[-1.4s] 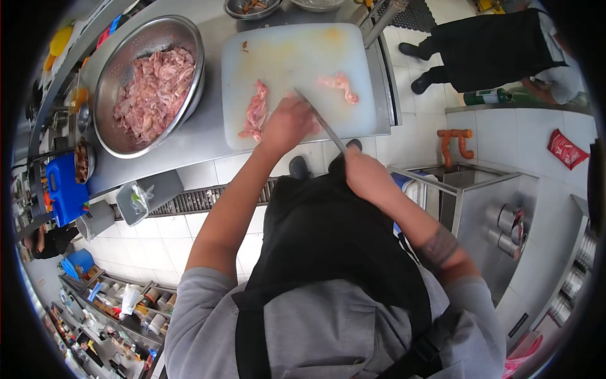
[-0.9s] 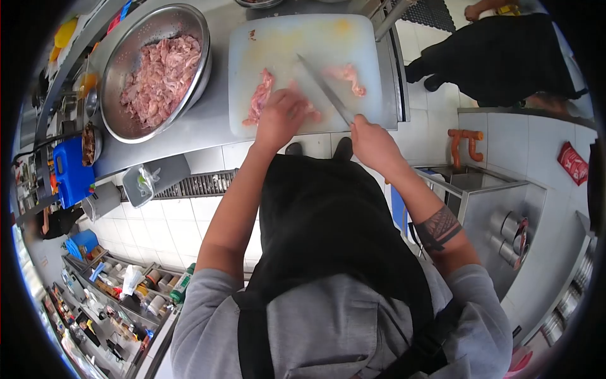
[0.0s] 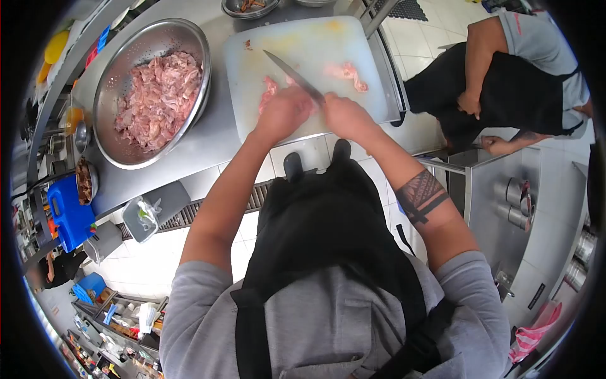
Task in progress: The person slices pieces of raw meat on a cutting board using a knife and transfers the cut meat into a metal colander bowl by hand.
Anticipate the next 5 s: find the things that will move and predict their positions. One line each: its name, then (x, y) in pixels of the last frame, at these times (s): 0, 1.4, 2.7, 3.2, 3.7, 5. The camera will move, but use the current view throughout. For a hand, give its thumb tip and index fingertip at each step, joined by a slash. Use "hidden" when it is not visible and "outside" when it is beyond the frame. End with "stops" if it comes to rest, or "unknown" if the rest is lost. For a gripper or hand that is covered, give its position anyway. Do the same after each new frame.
yellow-handled knife: (303, 83) (317, 105) (313, 106) (338, 100) (320, 120) (395, 123)
long strip of raw meat: (268, 93) (268, 93) (268, 93) (268, 93) (268, 93) (308, 78)
small piece of raw meat: (305, 100) (318, 100) (318, 98) (313, 94) hidden hidden
bunch of raw meat slices: (347, 74) (347, 74) (347, 74) (326, 97) hidden hidden
left hand: (306, 110)/(308, 104) (307, 112)/(302, 108) (299, 112)/(303, 106) (320, 101)/(293, 79) (315, 80)/(310, 68) (303, 58)/(313, 62)
right hand: (330, 107)/(331, 105) (340, 131)/(345, 131) (344, 136)/(345, 134) (370, 125)/(371, 123) (313, 131)/(314, 139) (390, 149)/(386, 158)

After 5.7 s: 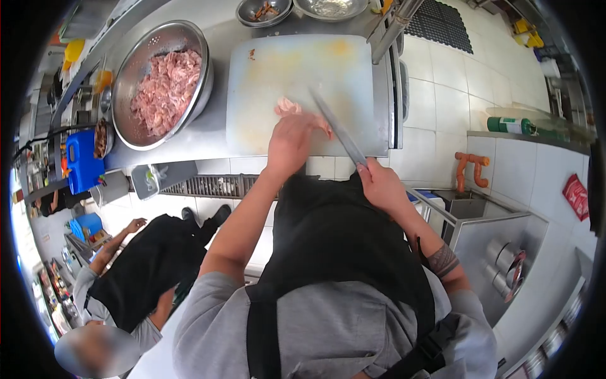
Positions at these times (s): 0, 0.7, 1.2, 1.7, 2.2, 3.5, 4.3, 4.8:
yellow-handled knife: (345, 139) (342, 151) (339, 148) (315, 111) (311, 116) (325, 137) (305, 122) (316, 124)
left hand: (307, 129)/(314, 120) (321, 130)/(321, 127) (311, 127)/(311, 123) (311, 131)/(310, 126) (311, 131)/(309, 128) (292, 125)/(290, 117) (292, 125)/(293, 116) (284, 130)/(282, 123)
right hand: (362, 168)/(368, 170) (364, 190)/(366, 187) (364, 183)/(369, 183) (340, 142)/(341, 135) (332, 143)/(334, 137) (348, 167)/(354, 164) (321, 148)/(329, 149) (339, 156)/(347, 156)

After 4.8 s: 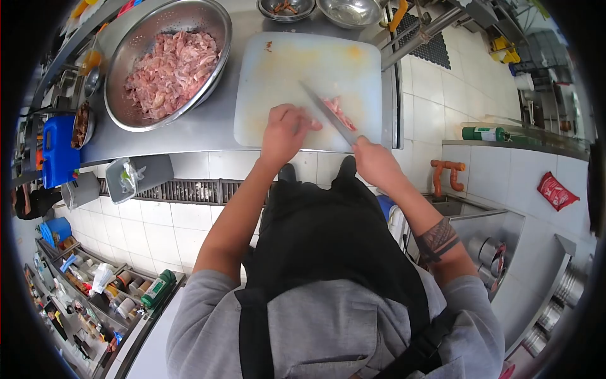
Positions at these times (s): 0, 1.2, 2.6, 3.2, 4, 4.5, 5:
yellow-handled knife: (334, 119) (370, 126) (238, 108) (357, 118) (353, 129) (371, 143) (361, 137)
long strip of raw meat: (322, 117) (337, 114) hidden hidden hidden hidden hidden
left hand: (303, 122)/(303, 115) (315, 105)/(299, 80) (163, 57)/(157, 47) (172, 92)/(162, 75) (188, 81)/(191, 62) (160, 49)/(158, 38) (187, 100)/(186, 81)
right hand: (357, 151)/(362, 151) (372, 155)/(372, 163) (247, 147)/(251, 155) (360, 152)/(360, 161) (357, 162)/(357, 172) (369, 172)/(369, 181) (361, 169)/(360, 178)

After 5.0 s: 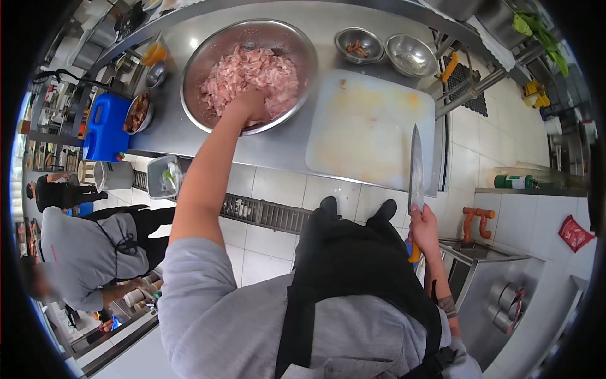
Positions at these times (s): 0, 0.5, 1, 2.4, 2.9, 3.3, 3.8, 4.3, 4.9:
yellow-handled knife: (417, 177) (421, 176) (414, 178) (422, 174) (423, 173) (420, 178) (423, 179) (427, 179) (438, 194)
large slab of raw meat: hidden hidden hidden (263, 67) (264, 83) (268, 79) (247, 66) (347, 62) (396, 138)
left hand: (266, 117)/(265, 99) (235, 63)/(237, 53) (255, 105)/(254, 91) (265, 77)/(254, 76) (228, 38)/(215, 48) (272, 76)/(259, 70) (257, 56)/(241, 63) (343, 78)/(342, 63) (275, 51)/(265, 46)
right hand: (414, 205)/(411, 213) (417, 203)/(415, 212) (411, 203)/(409, 211) (419, 202)/(415, 208) (420, 203)/(417, 210) (418, 206)/(416, 213) (421, 209)/(418, 214) (424, 208)/(422, 217) (432, 217)/(428, 219)

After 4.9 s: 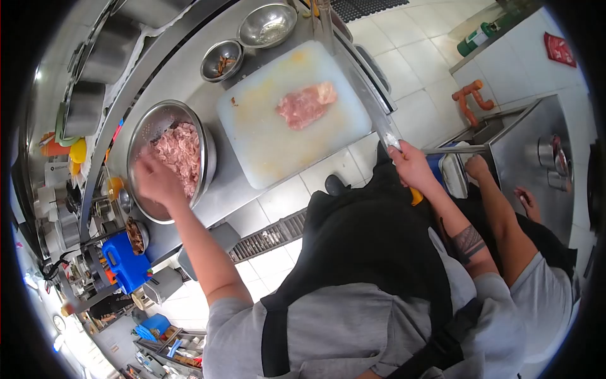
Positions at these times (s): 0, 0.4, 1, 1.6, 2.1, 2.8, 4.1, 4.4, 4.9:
yellow-handled knife: (381, 121) (347, 121) (342, 126) (364, 113) (372, 113) (329, 136) (299, 133) (344, 164) (318, 144)
large slab of raw meat: (306, 104) (306, 104) (305, 107) (314, 103) (316, 115) (310, 124) (296, 125) (298, 131) (298, 132)
left hand: (150, 150)/(146, 148) (204, 123)/(198, 119) (276, 115)/(271, 109) (304, 108)/(295, 99) (296, 107)/(299, 103) (302, 133)/(297, 125) (283, 142)/(285, 137) (281, 142)/(283, 138) (280, 141)/(278, 136)
right hand: (390, 149)/(390, 152) (368, 149)/(373, 157) (363, 147)/(366, 151) (380, 134)/(384, 141) (389, 139)/(393, 148) (347, 150)/(354, 156) (316, 150)/(326, 155) (369, 176)/(379, 175) (339, 161)/(346, 166)

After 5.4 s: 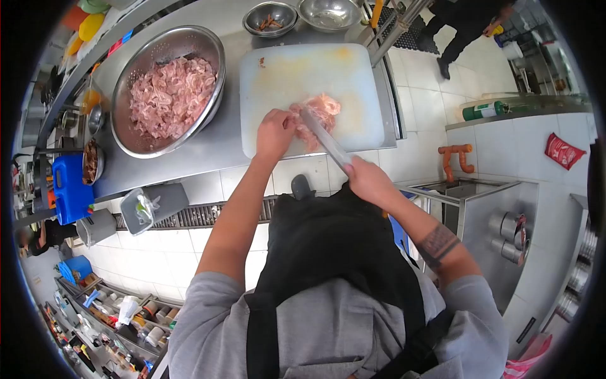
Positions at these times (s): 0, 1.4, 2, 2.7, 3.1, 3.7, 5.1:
yellow-handled knife: (329, 144) (381, 134) (334, 116) (332, 152) (371, 172) (318, 118) (352, 184)
large slab of raw meat: (314, 119) (341, 109) (338, 108) (334, 115) (330, 116) (327, 116) (322, 118)
left hand: (290, 122)/(290, 117) (328, 116)/(324, 109) (321, 120)/(321, 110) (312, 117)/(311, 116) (315, 119)/(306, 105) (304, 128)/(301, 115) (291, 121)/(288, 116)
right hand: (347, 168)/(354, 169) (393, 162)/(390, 163) (342, 139)/(343, 122) (343, 178)/(345, 156) (389, 205)/(390, 183) (328, 140)/(330, 121) (381, 219)/(374, 193)

